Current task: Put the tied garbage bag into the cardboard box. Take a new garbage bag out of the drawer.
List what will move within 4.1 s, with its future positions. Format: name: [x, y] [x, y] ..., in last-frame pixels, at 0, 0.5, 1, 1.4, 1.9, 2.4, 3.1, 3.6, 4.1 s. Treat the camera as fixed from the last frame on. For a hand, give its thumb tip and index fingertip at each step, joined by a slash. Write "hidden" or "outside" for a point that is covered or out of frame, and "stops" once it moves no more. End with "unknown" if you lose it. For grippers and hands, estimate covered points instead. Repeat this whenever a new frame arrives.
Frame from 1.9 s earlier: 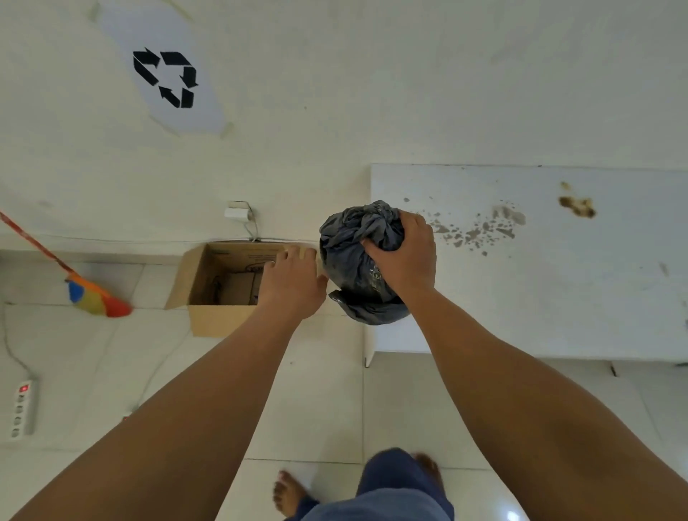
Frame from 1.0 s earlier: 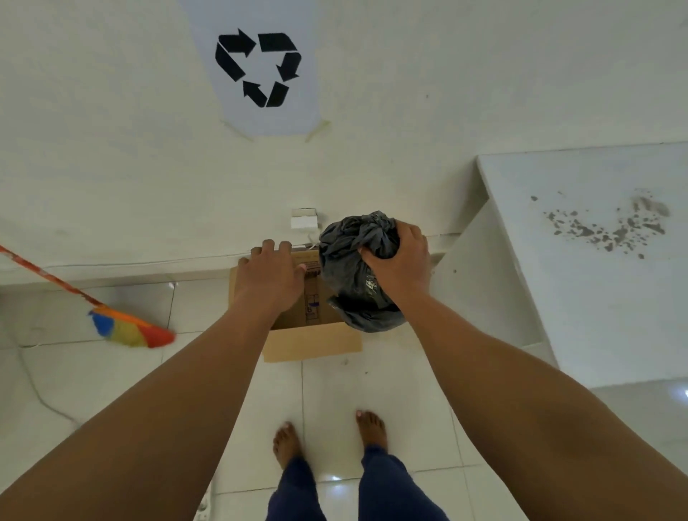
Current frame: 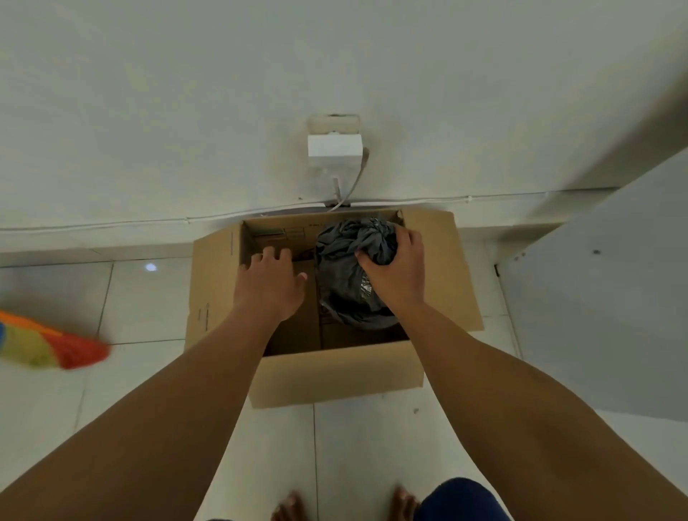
tied black garbage bag: [359, 273] [345, 274] [349, 274] [339, 268] stops
left hand: [304, 271]/[286, 253] [318, 276]/[305, 264] [323, 272]/[310, 259] [343, 253]/[325, 242] outside/[659, 164] unknown
right hand: [358, 249]/[385, 228] [348, 262]/[367, 246] [340, 272]/[375, 239] [385, 267]/[394, 262] outside unknown

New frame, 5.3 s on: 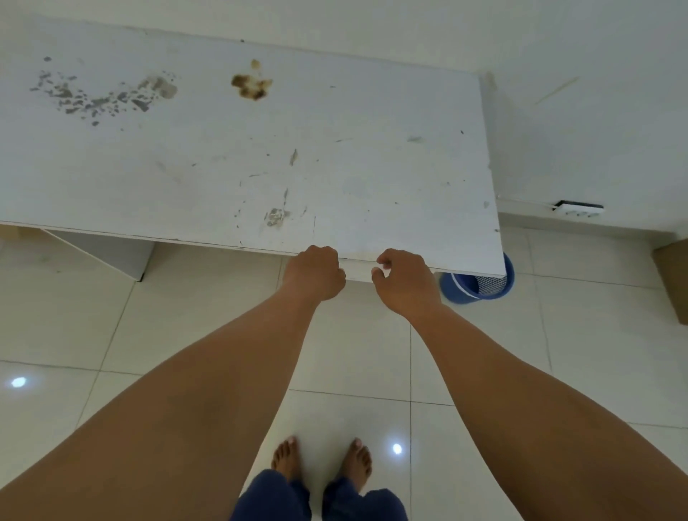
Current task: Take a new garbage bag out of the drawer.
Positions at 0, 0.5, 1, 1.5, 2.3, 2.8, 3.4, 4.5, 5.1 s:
white desk drawer: hidden [373, 268] [373, 268] [376, 264] [382, 287] [381, 297] [381, 295] [381, 305] [381, 306]
left hand: [334, 266]/[330, 271] [364, 270]/[356, 256] [374, 261]/[376, 239] [382, 248]/[383, 237] [383, 281]/[382, 276] [382, 299]/[379, 286] [380, 281]/[363, 272] [383, 258]/[377, 232] [377, 251]/[375, 233]
right hand: [378, 267]/[380, 261] [369, 261]/[378, 247] [376, 264]/[378, 243] [376, 261]/[380, 243] [388, 262]/[386, 247] [387, 263]/[386, 245] [388, 262]/[385, 248] [377, 300]/[394, 297] [374, 284]/[390, 306]

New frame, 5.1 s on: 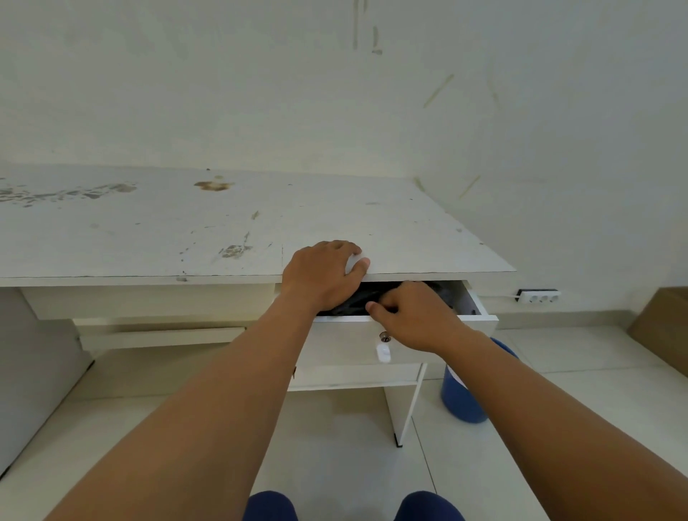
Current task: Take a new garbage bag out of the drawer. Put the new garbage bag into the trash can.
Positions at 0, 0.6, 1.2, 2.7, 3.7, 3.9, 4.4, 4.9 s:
white desk drawer: [385, 337] [385, 337] [385, 337] [375, 302] hidden hidden hidden hidden
new dark grey garbage bag: [365, 299] [389, 273] [384, 242] [356, 209] [383, 182] [404, 116] [511, 17] [609, 84]
left hand: [363, 257]/[356, 250] [359, 231]/[346, 272] [358, 227]/[354, 235] [332, 202]/[332, 179] [390, 155]/[370, 146] [431, 46]/[403, 69] outside [571, 37]/[573, 49]
right hand: [369, 303]/[398, 328] [410, 231]/[399, 225] [402, 181]/[381, 169] [360, 285]/[373, 254] [382, 203]/[398, 160] [415, 105]/[415, 93] [527, 4]/outside [660, 48]/[645, 58]

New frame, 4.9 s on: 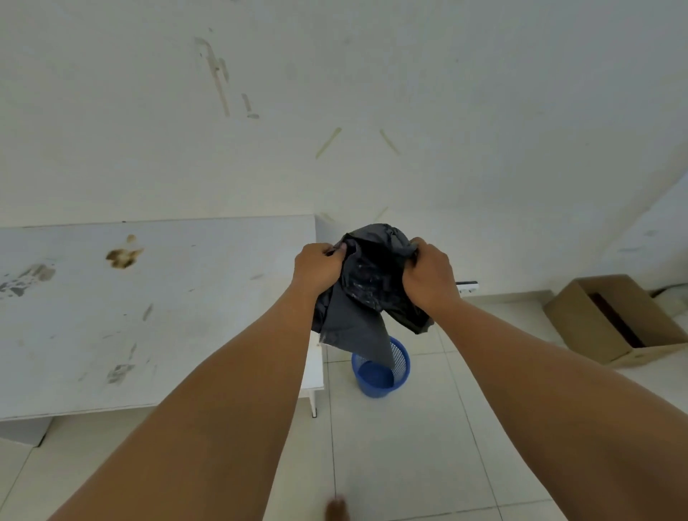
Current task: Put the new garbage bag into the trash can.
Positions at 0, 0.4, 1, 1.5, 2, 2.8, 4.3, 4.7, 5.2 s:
new dark grey garbage bag: [368, 288] [411, 277] [425, 287] [398, 317] [388, 344] [386, 357] [385, 353] [383, 355] [387, 350]
left hand: [343, 242]/[335, 264] [391, 241]/[373, 235] [421, 272]/[411, 269] [377, 304]/[376, 301] [365, 331]/[359, 325] [359, 347]/[353, 341] [357, 354]/[369, 333] [366, 359]/[356, 340] [392, 365]/[380, 364]
right hand: [415, 256]/[407, 258] [434, 236]/[440, 254] [427, 258]/[422, 267] [408, 288]/[407, 295] [399, 318]/[400, 322] [404, 326]/[405, 333] [396, 348]/[395, 338] [397, 362]/[394, 334] [395, 359]/[397, 327]

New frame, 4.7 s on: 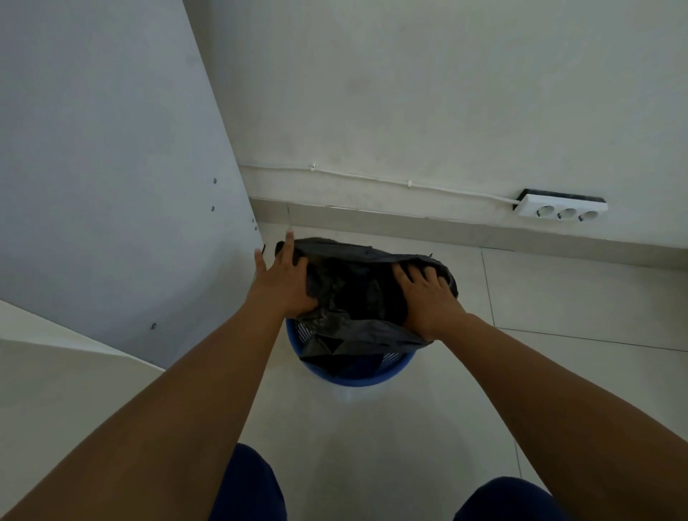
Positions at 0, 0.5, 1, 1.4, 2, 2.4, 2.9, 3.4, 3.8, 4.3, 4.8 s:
new dark grey garbage bag: [360, 300] [369, 289] [372, 301] [359, 298] [357, 307] [357, 310] [366, 322] [363, 304] [359, 301] [363, 301] [358, 311]
left hand: [318, 300]/[308, 258] [370, 325]/[343, 317] [344, 307]/[329, 278] [322, 326]/[311, 256] [335, 311]/[313, 275] [325, 302]/[303, 278] [311, 384]/[300, 289] [322, 362]/[279, 279] [294, 275]/[296, 292] [310, 247]/[301, 256] [321, 246]/[324, 263]
right hand: [389, 322]/[395, 259] [384, 313]/[405, 240] [387, 329]/[397, 251] [384, 331]/[402, 253] [378, 316]/[395, 287] [379, 333]/[383, 297] [377, 396]/[382, 367] [390, 379]/[386, 370] [407, 317]/[418, 299] [412, 271]/[440, 267] [397, 257]/[398, 279]

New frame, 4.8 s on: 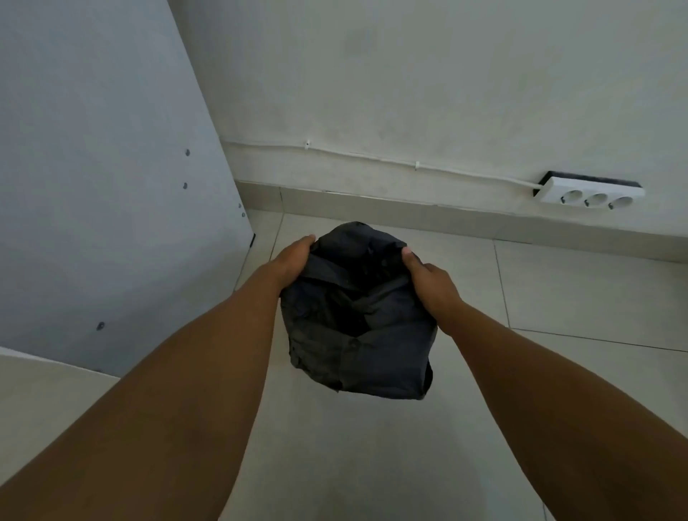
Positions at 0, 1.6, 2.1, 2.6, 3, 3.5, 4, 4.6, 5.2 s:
new dark grey garbage bag: [358, 309] [360, 309] [361, 313] [363, 311] [360, 310] [363, 312] [363, 309] [363, 304] [361, 286]
left hand: [315, 233]/[319, 253] [334, 333]/[333, 310] [356, 335]/[356, 289] [331, 323]/[341, 288] [350, 285]/[348, 272] [331, 242]/[310, 263] [289, 267]/[299, 294] [274, 320]/[298, 325] [300, 314]/[316, 330]
right hand: [404, 245]/[404, 273] [371, 330]/[356, 301] [364, 340]/[358, 302] [391, 304]/[370, 293] [376, 285]/[370, 262] [384, 269]/[398, 262] [416, 290]/[431, 287] [396, 308]/[439, 302] [380, 305]/[435, 284]

